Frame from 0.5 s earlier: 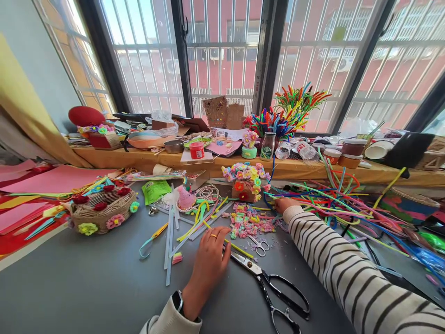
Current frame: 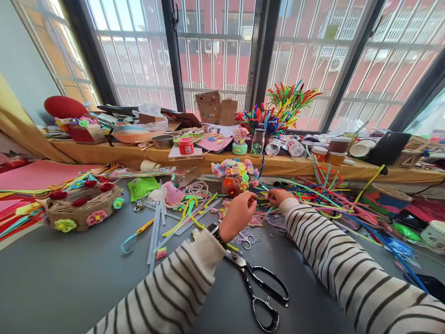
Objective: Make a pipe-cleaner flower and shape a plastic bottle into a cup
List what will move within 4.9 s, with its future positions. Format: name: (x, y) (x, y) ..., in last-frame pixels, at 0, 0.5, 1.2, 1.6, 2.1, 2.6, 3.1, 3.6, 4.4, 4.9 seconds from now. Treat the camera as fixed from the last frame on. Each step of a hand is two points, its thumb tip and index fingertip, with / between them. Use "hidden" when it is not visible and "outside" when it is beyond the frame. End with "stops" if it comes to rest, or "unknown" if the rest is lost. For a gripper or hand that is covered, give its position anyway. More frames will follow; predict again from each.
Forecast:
light pink pipe cleaner: hidden hidden hidden hidden hidden (229, 197) (235, 212) (268, 236) (273, 238) (273, 237)
darker pink pipe cleaner: hidden hidden hidden hidden hidden (229, 192) (243, 202) (268, 233) (279, 231) (277, 232)
left hand: (255, 205)/(258, 200) (264, 200)/(262, 197) (271, 200)/(269, 197) (270, 198)/(268, 194) (264, 198)/(261, 198) (208, 200)/(210, 199) (195, 241)/(199, 234) (211, 256)/(217, 254) (216, 251)/(220, 256) (222, 260)/(229, 261)

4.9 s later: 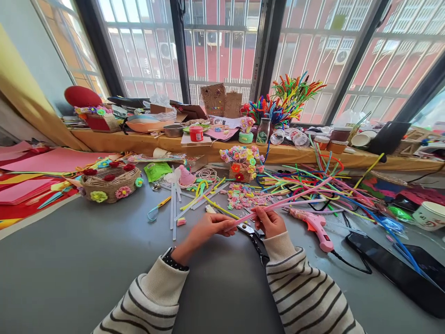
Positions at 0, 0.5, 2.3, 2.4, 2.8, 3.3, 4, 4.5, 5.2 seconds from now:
light pink pipe cleaner: (278, 205) (262, 215) hidden hidden (260, 228) (268, 242) (243, 268) (242, 314) (240, 309)
darker pink pipe cleaner: (282, 201) (265, 212) (253, 244) (254, 244) (215, 240) stops
left hand: (234, 221)/(239, 225) (240, 232)/(240, 239) (208, 238)/(209, 239) (211, 241)/(213, 231) (226, 225)/(233, 216) (242, 210)/(245, 214) (238, 212)/(242, 214) (255, 239)/(249, 250) (258, 242)/(257, 250)
right hand: (258, 208)/(252, 211) (271, 204)/(266, 208) unknown

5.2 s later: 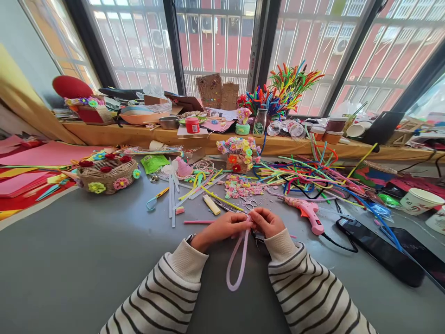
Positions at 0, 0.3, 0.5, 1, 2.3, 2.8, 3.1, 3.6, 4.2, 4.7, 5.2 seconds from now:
light pink pipe cleaner: (235, 284) (226, 267) (222, 263) (225, 254) (253, 213) (257, 215) (258, 215) (260, 209) (256, 215) (256, 219) (259, 215)
left hand: (253, 225)/(252, 233) (252, 222)/(253, 228) (252, 225)/(248, 230) (249, 219)/(248, 229) (250, 215)/(243, 231) (252, 218)/(245, 234) (253, 220)/(243, 233) (247, 209)/(251, 222) (245, 216)/(253, 222) (247, 218)/(256, 229) (247, 226)/(253, 229)
right hand: (252, 213)/(250, 215) (256, 209)/(256, 211) (257, 208)/(257, 210) (253, 211)/(250, 213) (266, 201)/(262, 205) (273, 198)/(266, 206) (274, 199)/(268, 204) (281, 198)/(275, 201) stops

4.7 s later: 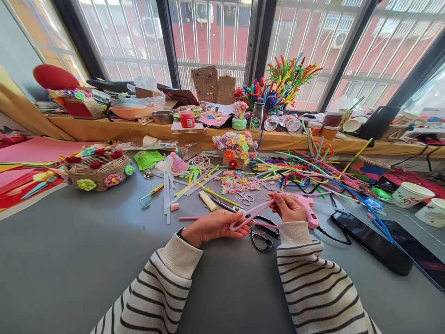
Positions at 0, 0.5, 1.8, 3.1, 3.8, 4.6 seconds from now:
light pink pipe cleaner: (252, 214) (255, 211) (258, 210) (257, 217) (259, 202) (235, 197)
left hand: (243, 214)/(252, 224) (243, 222)/(249, 225) (245, 216)/(246, 220) (244, 245)/(239, 241) (235, 210)/(237, 208) (208, 186)/(210, 184)
right hand: (275, 194)/(270, 195) (276, 194)/(271, 194) (281, 192)/(278, 194) (280, 194)/(279, 194) (282, 194)/(280, 195) (259, 200)/(260, 208)

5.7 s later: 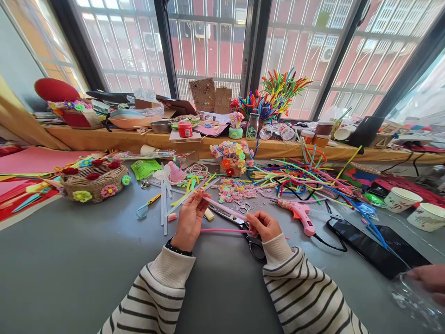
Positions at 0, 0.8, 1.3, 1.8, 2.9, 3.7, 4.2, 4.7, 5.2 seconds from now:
light pink pipe cleaner: (226, 209) (207, 196) (158, 205) (159, 208) (170, 211) stops
clear plastic bottle piece: (416, 301) (416, 301) hidden hidden (236, 200) (216, 199) (222, 199) (224, 200) (231, 200)
small silver scissors: (243, 207) (243, 207) (243, 207) (243, 207) hidden (247, 210) (251, 209) (252, 203) (258, 189)
left hand: (200, 194)/(201, 193) (174, 190)/(196, 192) (163, 209)/(162, 196) (157, 214)/(165, 199) (235, 213)/(224, 191) (197, 193)/(225, 196) (204, 195)/(221, 192) (212, 200)/(218, 189) (226, 204)/(220, 191)

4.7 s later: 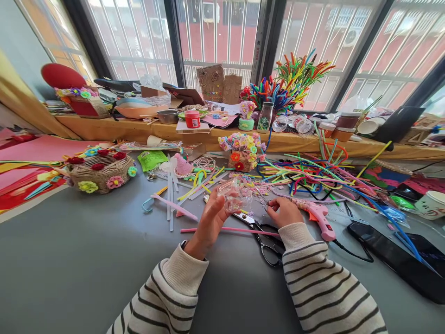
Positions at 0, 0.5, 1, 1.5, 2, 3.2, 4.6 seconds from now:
clear plastic bottle piece: (235, 197) (241, 196) (242, 199) (237, 199) (225, 206) (228, 207) (230, 210)
small silver scissors: (264, 200) (275, 186) (268, 194) (271, 193) (253, 214) (246, 216) (247, 218)
left hand: (223, 197)/(228, 185) (238, 202)/(230, 186) (243, 205)/(235, 187) (228, 196)/(231, 185) (214, 195)/(226, 193) (220, 204)/(222, 195) (226, 204)/(225, 197)
right hand: (269, 207)/(270, 208) (265, 199)/(260, 202) (256, 205)/(258, 210) (258, 204)/(255, 212) (246, 227)/(255, 238) (242, 233)/(258, 246) (240, 235)/(262, 246)

